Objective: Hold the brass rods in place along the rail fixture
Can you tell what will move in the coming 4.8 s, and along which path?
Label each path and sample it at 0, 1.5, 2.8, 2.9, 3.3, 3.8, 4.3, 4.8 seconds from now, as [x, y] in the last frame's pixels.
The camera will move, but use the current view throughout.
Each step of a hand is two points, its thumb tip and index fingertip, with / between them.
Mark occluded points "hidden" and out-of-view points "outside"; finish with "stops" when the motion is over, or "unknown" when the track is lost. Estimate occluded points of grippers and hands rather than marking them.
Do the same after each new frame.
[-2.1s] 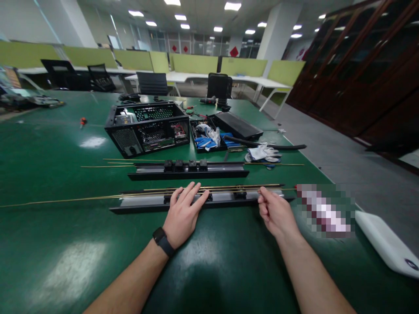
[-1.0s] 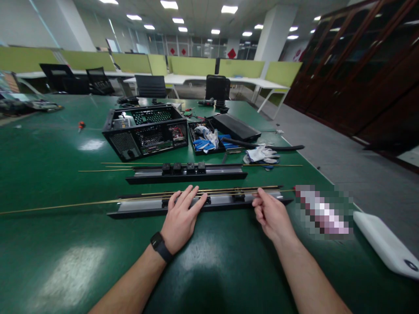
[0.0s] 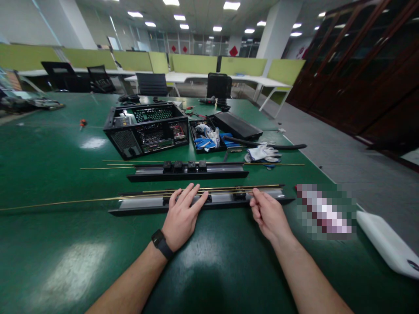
long thin brass rod: [154, 195] [160, 195] [203, 194] [203, 193] [214, 193] [222, 193] [235, 192] [258, 191]
right hand: [255, 188]/[253, 193] [259, 186]/[258, 193] [262, 185]/[260, 193] [258, 187]/[257, 194] [260, 186]/[259, 193] [260, 186]/[261, 195] [265, 186]/[265, 193] [280, 184]/[279, 192]

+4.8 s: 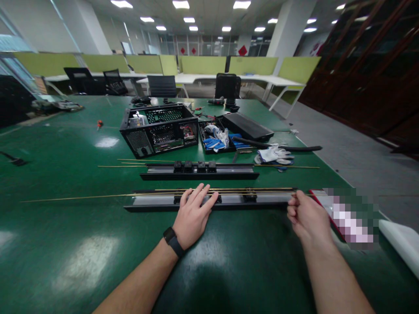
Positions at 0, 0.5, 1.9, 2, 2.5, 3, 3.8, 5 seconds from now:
long thin brass rod: [270, 194] [264, 194] [272, 194] [266, 194] [252, 194] [230, 194] [210, 194] [174, 194]
right hand: [294, 188]/[294, 196] [276, 189]/[278, 197] [292, 187]/[293, 196] [283, 187]/[284, 196] [278, 188]/[278, 196] [275, 189]/[275, 196] [278, 188]/[278, 196] [274, 188]/[272, 196]

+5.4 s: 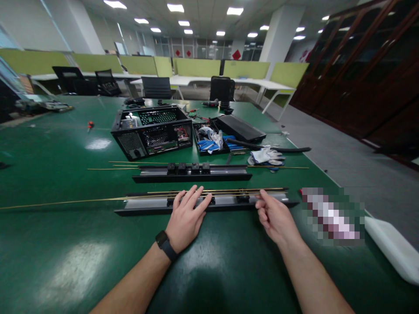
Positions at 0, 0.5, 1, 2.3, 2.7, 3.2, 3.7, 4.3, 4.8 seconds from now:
long thin brass rod: [165, 196] [165, 196] [170, 196] [185, 196] [176, 196] [199, 195] [219, 195] [245, 196] [232, 195]
right hand: [261, 190]/[259, 197] [260, 190]/[258, 196] [273, 188]/[273, 195] [261, 189]/[261, 198] [261, 189]/[260, 197] [261, 190]/[260, 198] [264, 189]/[265, 197] [271, 189]/[272, 197] [262, 190]/[261, 199]

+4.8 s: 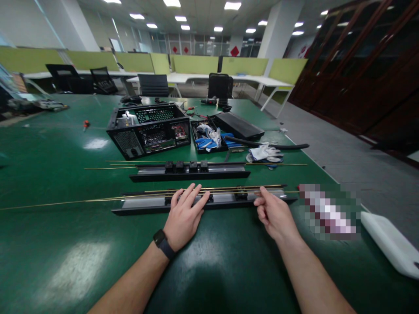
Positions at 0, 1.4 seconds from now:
long thin brass rod: [230, 193] [245, 192]

